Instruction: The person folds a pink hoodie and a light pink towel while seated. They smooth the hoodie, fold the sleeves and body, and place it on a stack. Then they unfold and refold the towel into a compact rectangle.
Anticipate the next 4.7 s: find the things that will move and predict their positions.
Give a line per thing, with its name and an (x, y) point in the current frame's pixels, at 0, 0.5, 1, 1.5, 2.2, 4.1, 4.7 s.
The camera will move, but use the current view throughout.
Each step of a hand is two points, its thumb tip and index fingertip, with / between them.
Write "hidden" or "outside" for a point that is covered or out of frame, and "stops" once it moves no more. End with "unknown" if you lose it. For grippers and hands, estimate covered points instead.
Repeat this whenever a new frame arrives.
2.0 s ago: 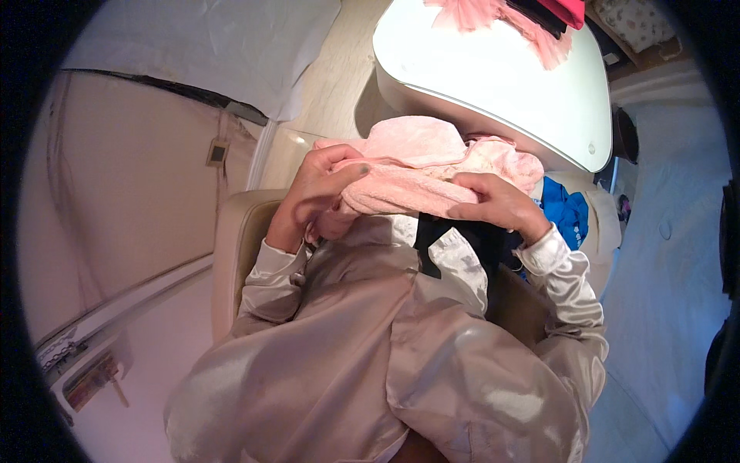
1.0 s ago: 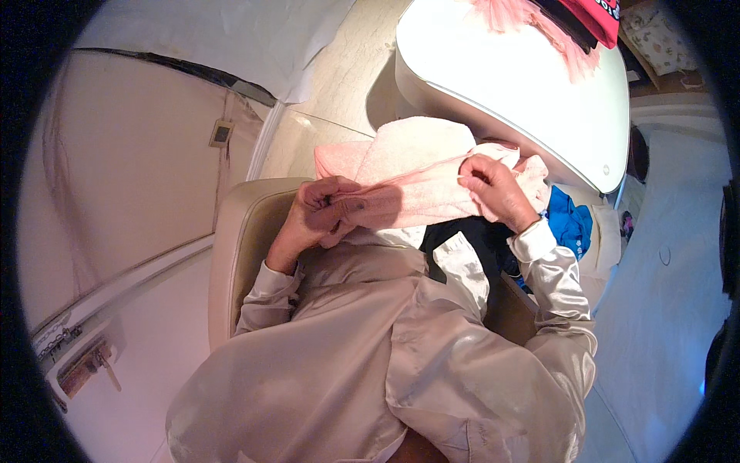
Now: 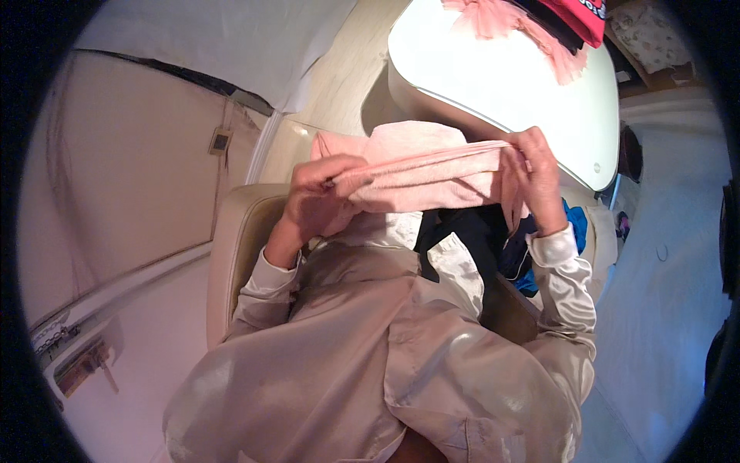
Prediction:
light pink towel: (419, 174) (501, 172) (494, 210) (454, 188) (459, 188) (455, 179) (446, 177)
left hand: (363, 179)/(366, 170) (441, 84)/(453, 67) (504, 191)/(497, 176) (430, 255)/(440, 241) (380, 145)/(391, 133) (406, 121)/(411, 112) (404, 133)/(408, 126)
right hand: (506, 151)/(507, 144) (584, 202)/(577, 207) (511, 180)/(507, 179) (470, 224)/(460, 212) (515, 218)/(519, 204) (543, 216)/(551, 225) (442, 214)/(451, 205)

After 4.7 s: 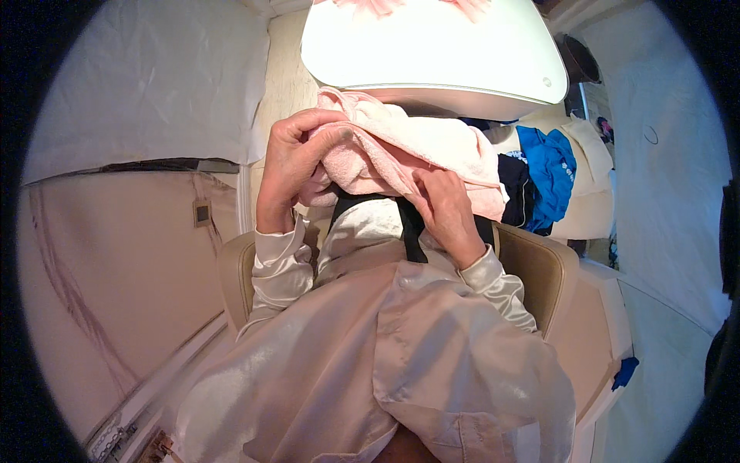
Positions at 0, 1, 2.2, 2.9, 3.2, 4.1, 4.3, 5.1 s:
light pink towel: (402, 153) (398, 155) (398, 149) (422, 160) (421, 163) (416, 159) (415, 156) (429, 153)
left hand: (344, 131)/(346, 124) (346, 151)/(349, 141) (351, 81)/(354, 66) (410, 168)/(413, 161) (401, 166)/(405, 158) (391, 144)/(393, 139) (388, 142)/(388, 139) (397, 154)/(377, 147)
right hand: (416, 189)/(421, 177) (444, 179)/(446, 172) (434, 152)/(436, 148) (466, 185)/(472, 178) (496, 197)/(497, 187) (450, 233)/(467, 215) (473, 218)/(480, 208) (570, 143)/(559, 137)

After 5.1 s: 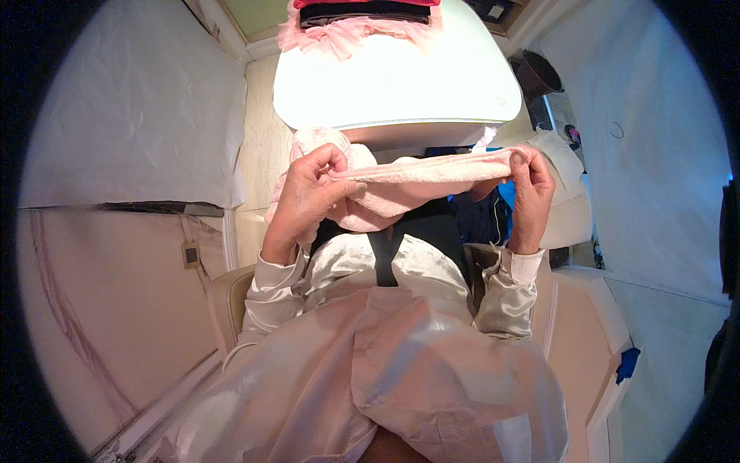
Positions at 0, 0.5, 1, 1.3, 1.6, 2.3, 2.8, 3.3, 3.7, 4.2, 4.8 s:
light pink towel: (387, 183) (385, 187) (388, 187) (390, 187) (390, 187) (391, 188) (390, 188) (389, 188) (426, 217) (437, 230) (403, 232)
left hand: (359, 187)/(341, 182) (360, 187)/(333, 183) (365, 192)/(334, 187) (367, 188)/(334, 185) (366, 187)/(335, 184) (369, 188)/(341, 183) (369, 190)/(341, 185) (370, 189)/(345, 185) (458, 309)/(447, 292) (402, 171)/(410, 164) (375, 110)/(375, 111)
right hand: (519, 152)/(510, 149) (520, 156)/(506, 150) (514, 162)/(512, 147) (504, 163)/(504, 146) (503, 166)/(502, 158) (508, 168)/(511, 168) (503, 167)/(504, 173) (511, 161)/(513, 153) (586, 155)/(584, 154) (460, 129)/(450, 133) (379, 177)/(379, 178)

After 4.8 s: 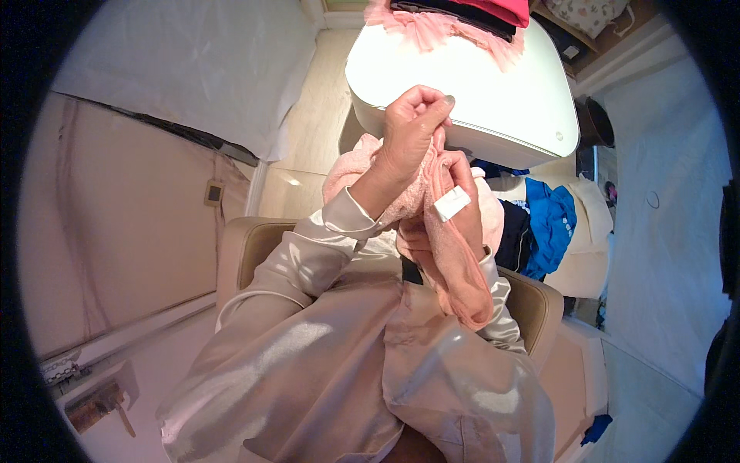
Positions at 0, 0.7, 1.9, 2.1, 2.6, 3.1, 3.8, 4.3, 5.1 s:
light pink towel: (442, 226) (448, 217) (392, 170) (395, 170) (381, 179) (387, 169) (442, 193) (436, 205) (459, 171)
left hand: (450, 102)/(448, 104) (433, 198)/(440, 154) (377, 106)/(370, 99) (371, 120)/(363, 105) (309, 75)/(303, 69) (370, 98)/(372, 81) (433, 157)/(450, 129) (431, 157)/(450, 121) (335, 135)/(337, 110)
right hand: (434, 167)/(433, 168) (455, 157)/(464, 155) (401, 185)/(399, 178) (425, 171)/(425, 167) (409, 227)/(406, 218) (396, 218)/(392, 214) (465, 138)/(467, 120) (463, 132)/(462, 121) (592, 112)/(582, 109)

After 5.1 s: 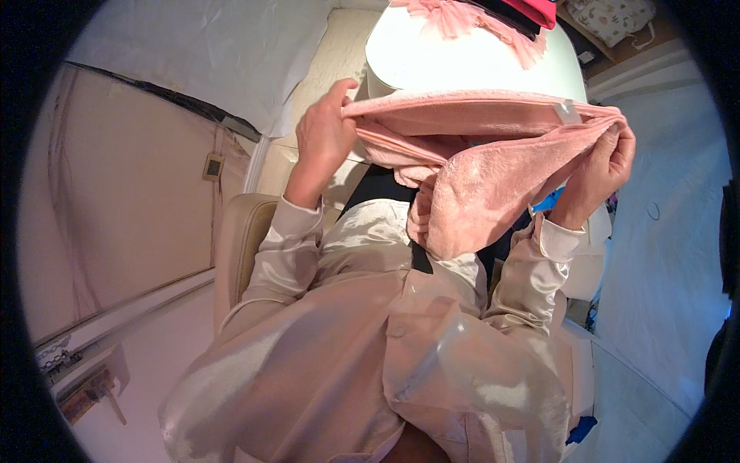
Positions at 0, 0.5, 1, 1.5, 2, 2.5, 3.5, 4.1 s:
light pink towel: (474, 162) (479, 161) (470, 156) (479, 155) (491, 156) (498, 154) (485, 158) (464, 158)
left hand: (346, 115)/(350, 89) (417, 123)/(405, 107) (446, 156)/(443, 142) (392, 136)/(407, 134) (386, 141)/(398, 132) (442, 186)/(461, 172) (449, 202)/(454, 176) (345, 201)/(352, 185)
right hand: (612, 120)/(601, 116) (568, 105)/(561, 104) (575, 113)/(566, 112) (604, 134)/(596, 129) (613, 133)/(603, 126) (629, 119)/(619, 113) (640, 130)/(631, 119) (648, 146)/(642, 139)

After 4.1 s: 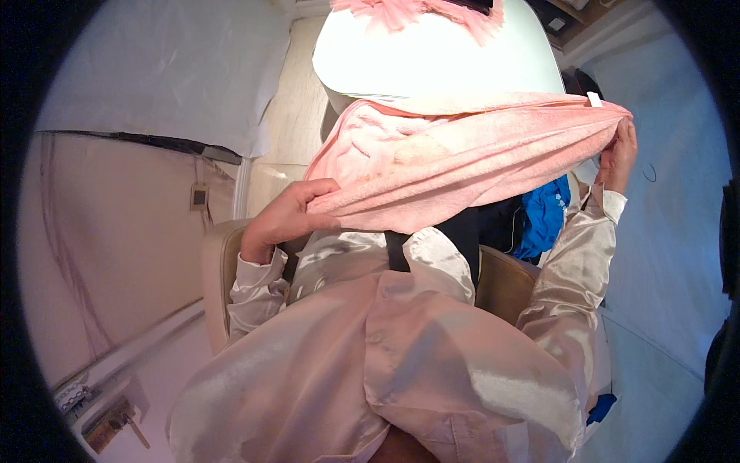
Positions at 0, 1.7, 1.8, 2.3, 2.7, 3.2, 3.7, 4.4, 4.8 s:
light pink towel: (445, 162) (459, 144) (460, 125) (478, 151) (470, 155) (460, 143) (450, 115) (469, 108) (473, 63)
left hand: (340, 223)/(343, 206) (334, 154)/(329, 143) (324, 118)/(324, 96) (350, 178)/(328, 174) (325, 176)/(323, 166) (305, 138)/(299, 133) (272, 83)/(265, 83) (273, 75)/(269, 68) outside
right hand: (624, 118)/(617, 111) (658, 135)/(652, 127) (668, 135)/(661, 126) (660, 146)/(654, 138) (660, 151)/(658, 143) (657, 151)/(654, 144) (660, 151)/(656, 143) (667, 137)/(659, 127) (660, 136)/(651, 128)

